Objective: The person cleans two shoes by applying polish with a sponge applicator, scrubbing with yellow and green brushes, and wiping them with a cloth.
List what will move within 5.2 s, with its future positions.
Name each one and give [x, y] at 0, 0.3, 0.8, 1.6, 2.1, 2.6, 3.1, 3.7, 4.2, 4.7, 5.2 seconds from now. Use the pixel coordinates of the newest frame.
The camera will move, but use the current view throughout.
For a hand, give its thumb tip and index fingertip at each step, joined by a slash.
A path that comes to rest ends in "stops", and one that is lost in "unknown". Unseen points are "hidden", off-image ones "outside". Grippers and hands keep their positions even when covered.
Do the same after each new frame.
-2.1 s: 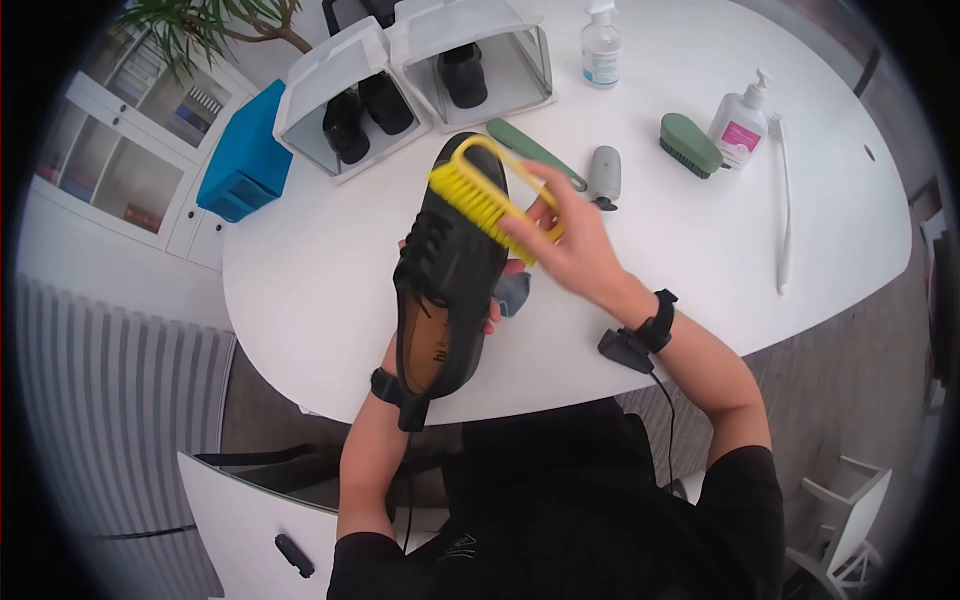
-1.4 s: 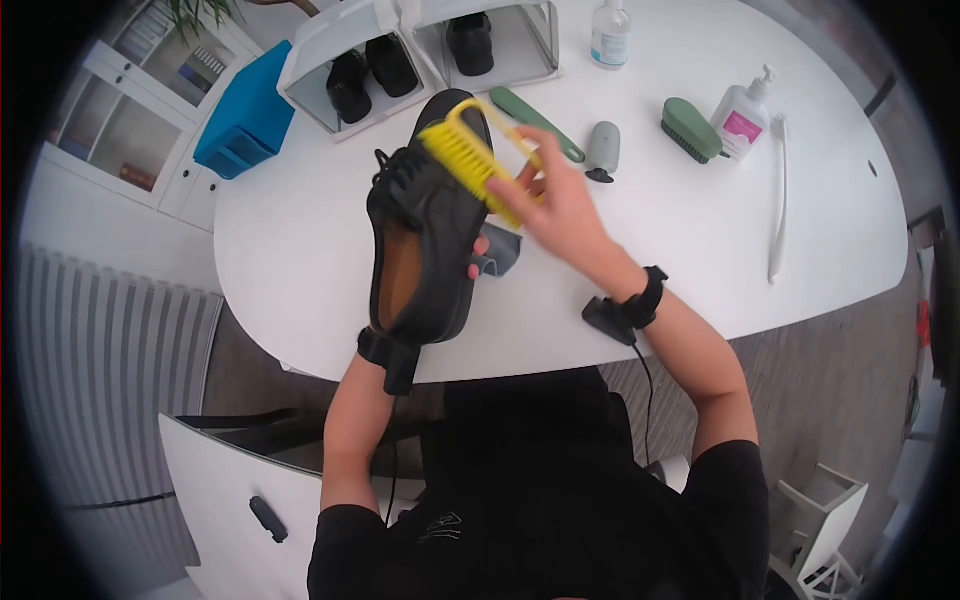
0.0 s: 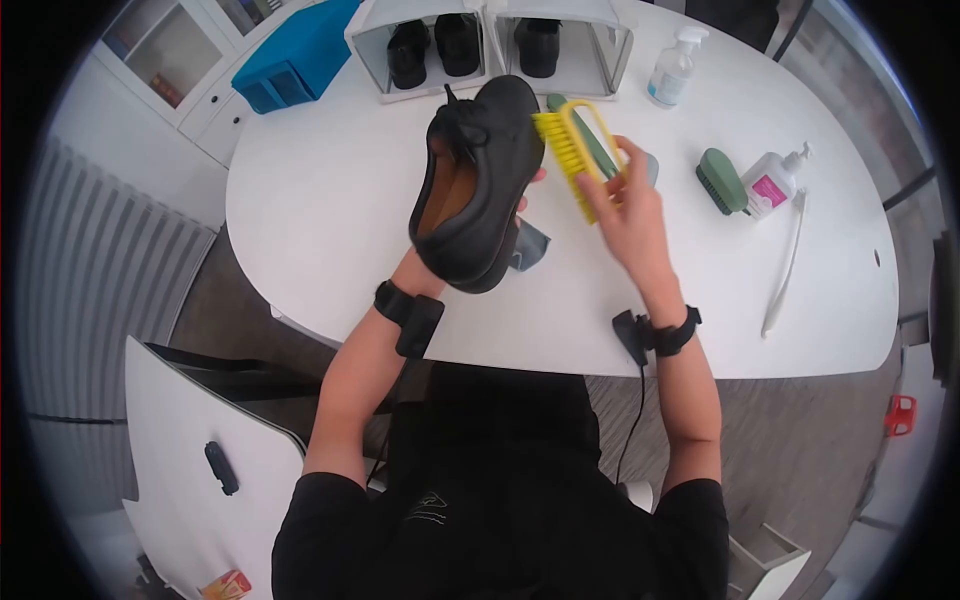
black leather lace-up shoe: [475, 183] [473, 179] [493, 186] [496, 212] [443, 197] [510, 195] [547, 226] [556, 234] [549, 237] [541, 225] [537, 234]
yellow scrub brush: [579, 156] [538, 226] [523, 193] [565, 59] [521, 170] [522, 154] stops
gray sponge polish applicator: [653, 168] [653, 168] [653, 168] [653, 168] [653, 168] [645, 169] [607, 154] [699, 128] [619, 173] [688, 132] [655, 138]
left hand: [461, 152]/[518, 144] [429, 134]/[506, 139] [449, 131]/[503, 149] [441, 159]/[500, 173] [385, 167]/[467, 187] [515, 170]/[510, 165] [570, 215]/[551, 175] [565, 242]/[561, 203] [561, 222]/[560, 216] [529, 204]/[543, 217] [520, 197]/[544, 222]
right hand: [583, 176]/[615, 140] [565, 251]/[588, 190] [567, 231]/[556, 164] [584, 80]/[593, 39] [533, 180]/[551, 145] [630, 174]/[653, 177] [589, 184]/[602, 141] [669, 143]/[692, 125] [598, 202]/[611, 159] [659, 140]/[675, 130] [626, 157]/[649, 128]

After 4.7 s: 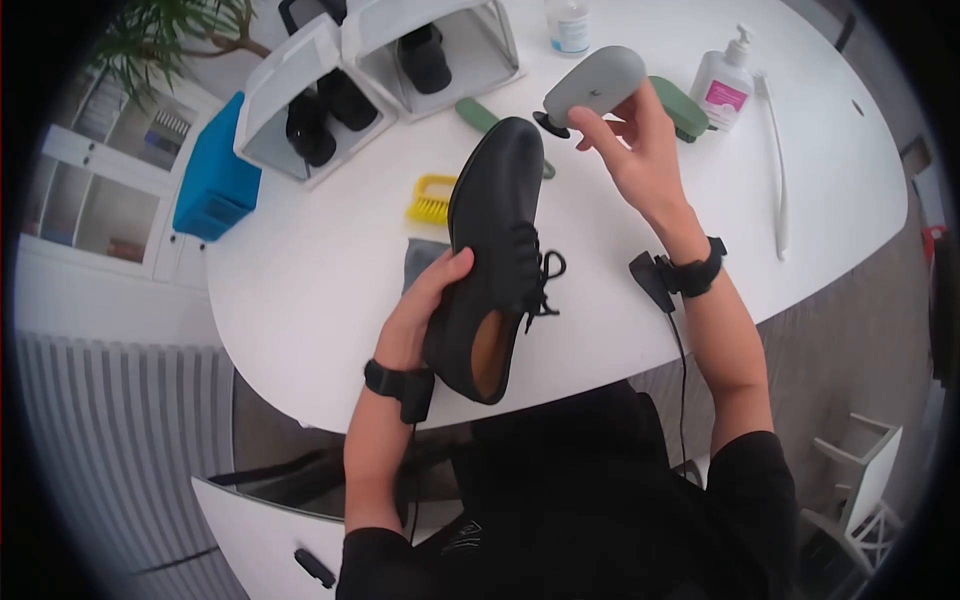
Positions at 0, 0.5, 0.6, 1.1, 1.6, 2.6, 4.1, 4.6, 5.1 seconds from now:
black leather lace-up shoe: [490, 259] [492, 267] [495, 262] [483, 254] [486, 249] [493, 245] [457, 245] [421, 236] [438, 235]
gray sponge polish applicator: [593, 88] [548, 126] [573, 90] [526, 145] [547, 128] [575, 108] [538, 128] [477, 212] [469, 173]
left hand: [464, 250]/[494, 245] [454, 244]/[498, 246] [458, 249]/[500, 248] [427, 230]/[508, 230] [434, 220]/[516, 218] [432, 220]/[521, 218] [411, 216]/[499, 201] [379, 233]/[456, 216] [377, 209]/[466, 192]
right hand: [568, 111]/[584, 87] [533, 158]/[544, 108] [555, 119]/[572, 84] [513, 192]/[520, 139] [535, 162]/[548, 113] [535, 145]/[556, 111] [518, 157]/[537, 109] [479, 248]/[484, 203] [465, 199]/[484, 159]

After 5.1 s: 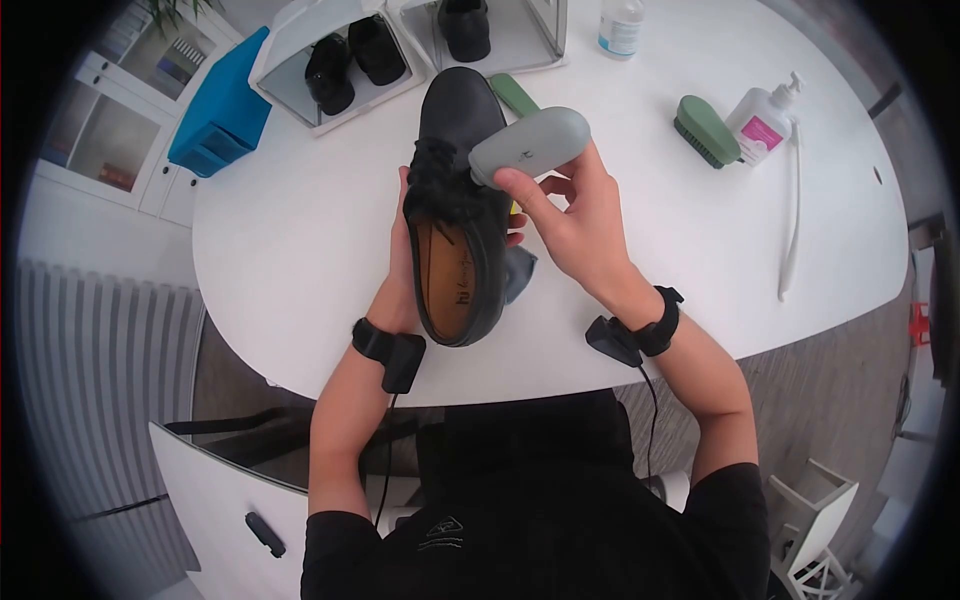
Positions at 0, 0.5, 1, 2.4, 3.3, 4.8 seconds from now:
black leather lace-up shoe: [456, 207] [430, 203] [418, 212] [412, 201] [428, 161] [477, 186]
gray sponge polish applicator: [528, 147] [494, 248] [502, 168] [474, 216] [510, 285] [470, 119]
left hand: [397, 167]/[492, 168] [387, 173]/[470, 164] [433, 210]/[468, 175] [334, 178]/[411, 140] [346, 161]/[415, 119] [414, 152]/[414, 134]
right hand: [502, 174]/[527, 138] [479, 289]/[481, 232] [478, 200]/[501, 156] [447, 253]/[473, 182] [535, 277]/[494, 262] [459, 147]/[494, 107]

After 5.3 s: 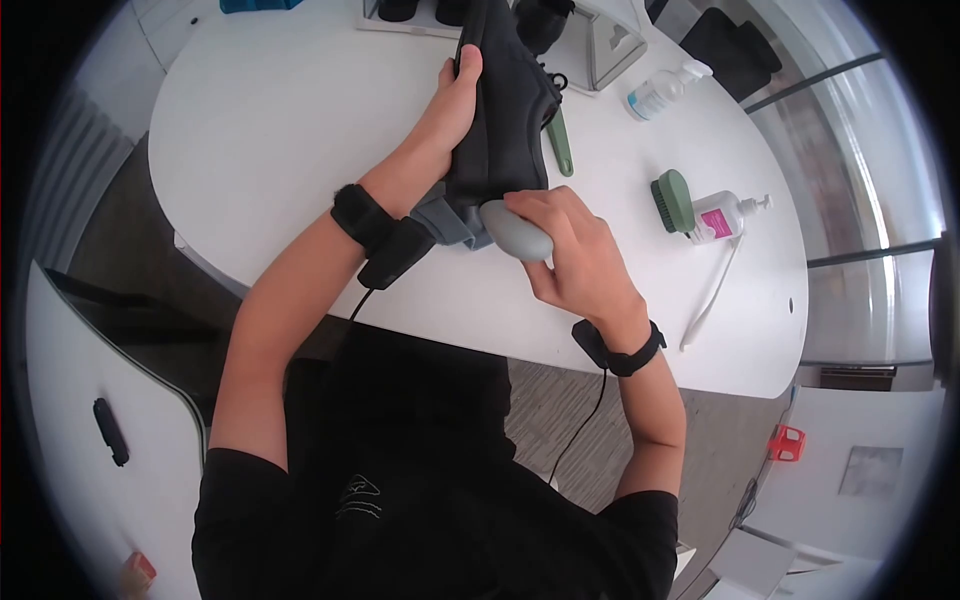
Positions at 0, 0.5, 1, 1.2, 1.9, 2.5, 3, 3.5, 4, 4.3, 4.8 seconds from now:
black leather lace-up shoe: [502, 108] [505, 185] [493, 134] [500, 131] [580, 40] [589, 43] stops
black leather lace-up shoe: [542, 22] [542, 22] [542, 22] [542, 22] [542, 22] [533, 21] [545, 41] [407, 98] [416, 109] [449, 157] [432, 159]
gray sponge polish applicator: [514, 231] [619, 59] [596, 196] stops
gray-blue cloth: [450, 219] [450, 219] [450, 219] [450, 219] [450, 219] [450, 219] [450, 219] [450, 219] [480, 208] [526, 47] [478, 37]
left hand: [472, 41]/[467, 66] [488, 120]/[505, 158] [461, 79]/[509, 122] [466, 72]/[527, 123] [490, 186]/[498, 190] [491, 202]/[494, 199] [482, 140]/[501, 141] [386, 42]/[437, 70] [398, 83]/[421, 98] [446, 136]/[457, 142] [413, 64]/[463, 107]
right hand: [526, 243]/[514, 205] [596, 74]/[626, 63] [606, 192]/[618, 191] [557, 240]/[581, 182] [561, 69]/[591, 55] [522, 37]/[554, 16] [526, 87]/[566, 65] [455, 187]/[498, 159] [497, 222]/[495, 196] [527, 68]/[532, 54] [475, 79]/[473, 45]

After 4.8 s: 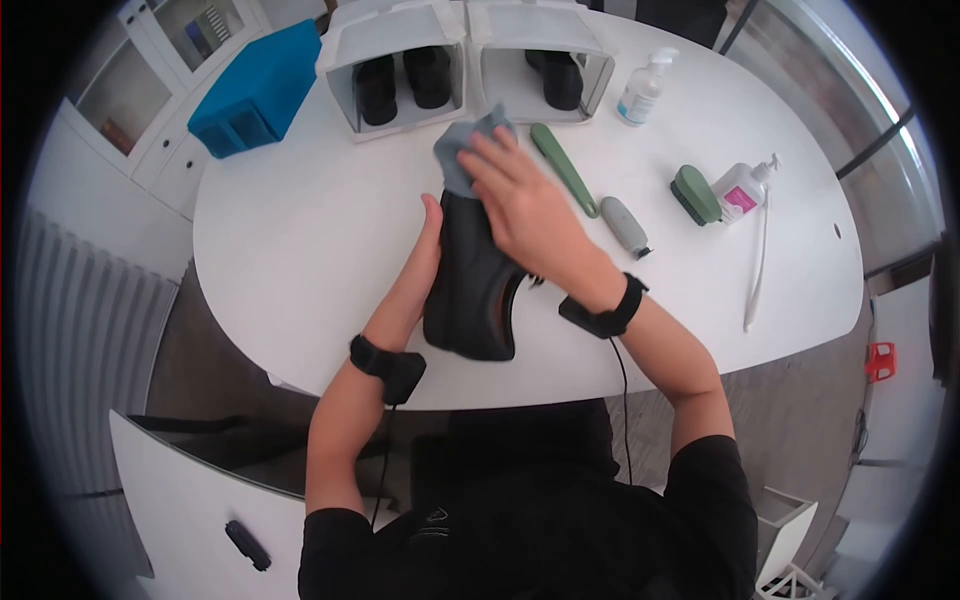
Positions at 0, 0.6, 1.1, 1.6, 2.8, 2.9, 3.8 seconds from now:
black leather lace-up shoe: [477, 262] [448, 221] [434, 188] [425, 168] [496, 231] [490, 222] [495, 229]
gray-blue cloth: [471, 148] [482, 292] [476, 158] [411, 234] [552, 103] [504, 139] [513, 155]
left hand: [427, 192]/[483, 203] [377, 186]/[439, 182] [363, 189]/[412, 148] [394, 178]/[438, 149] [481, 210]/[518, 217] [464, 197]/[505, 206] [449, 173]/[487, 187]
right hand: [486, 189]/[469, 157] [517, 336]/[485, 321] [516, 216]/[502, 176] [479, 281]/[439, 262] [587, 140]/[574, 109] [556, 195]/[536, 151] [543, 222]/[510, 174]

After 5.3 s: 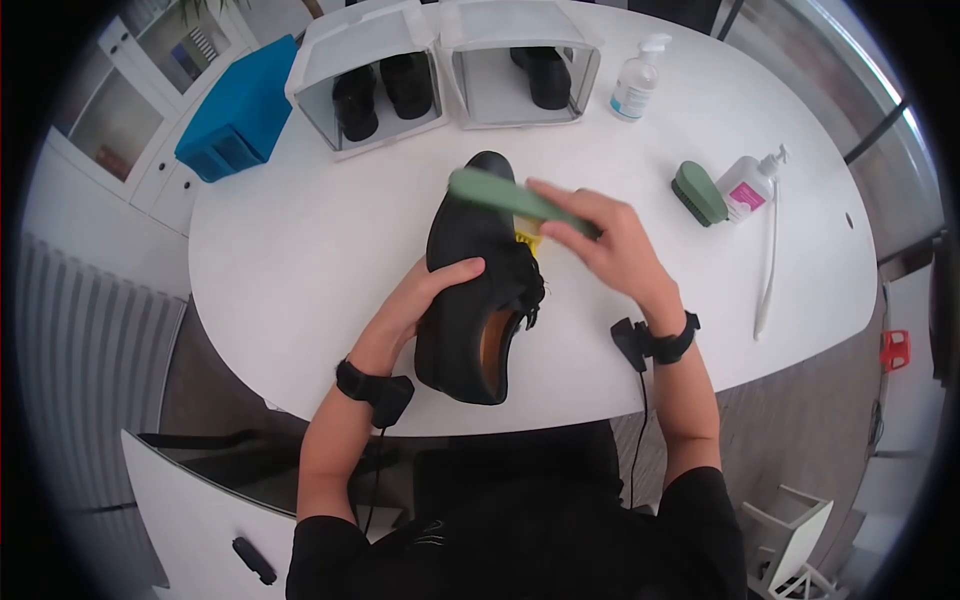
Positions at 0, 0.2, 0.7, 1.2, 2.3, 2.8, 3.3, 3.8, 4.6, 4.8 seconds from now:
black leather lace-up shoe: [475, 280] [475, 284] [473, 279] [472, 284] [464, 271] [464, 273] [442, 265] [437, 263] [412, 256] [414, 257]
long-handled green brush: [522, 202] [505, 230] [588, 176] [565, 172] [540, 222] [565, 174] [567, 168] [527, 195] [489, 221] [493, 208]
left hand: [479, 256]/[484, 244] [490, 268]/[490, 242] [473, 267]/[476, 251] [461, 271]/[476, 260] [418, 219]/[497, 237] [418, 221]/[499, 240] [397, 221]/[484, 235] [430, 240]/[481, 235] [426, 227]/[452, 219] [404, 232]/[438, 227]
right hand: [544, 229]/[535, 180] [533, 255]/[517, 207] [604, 200]/[601, 171] [581, 205]/[582, 163] [570, 250]/[556, 206] [584, 205]/[580, 170] [581, 200]/[582, 166] [550, 225]/[544, 185] [508, 258]/[507, 217] [515, 244]/[507, 210]

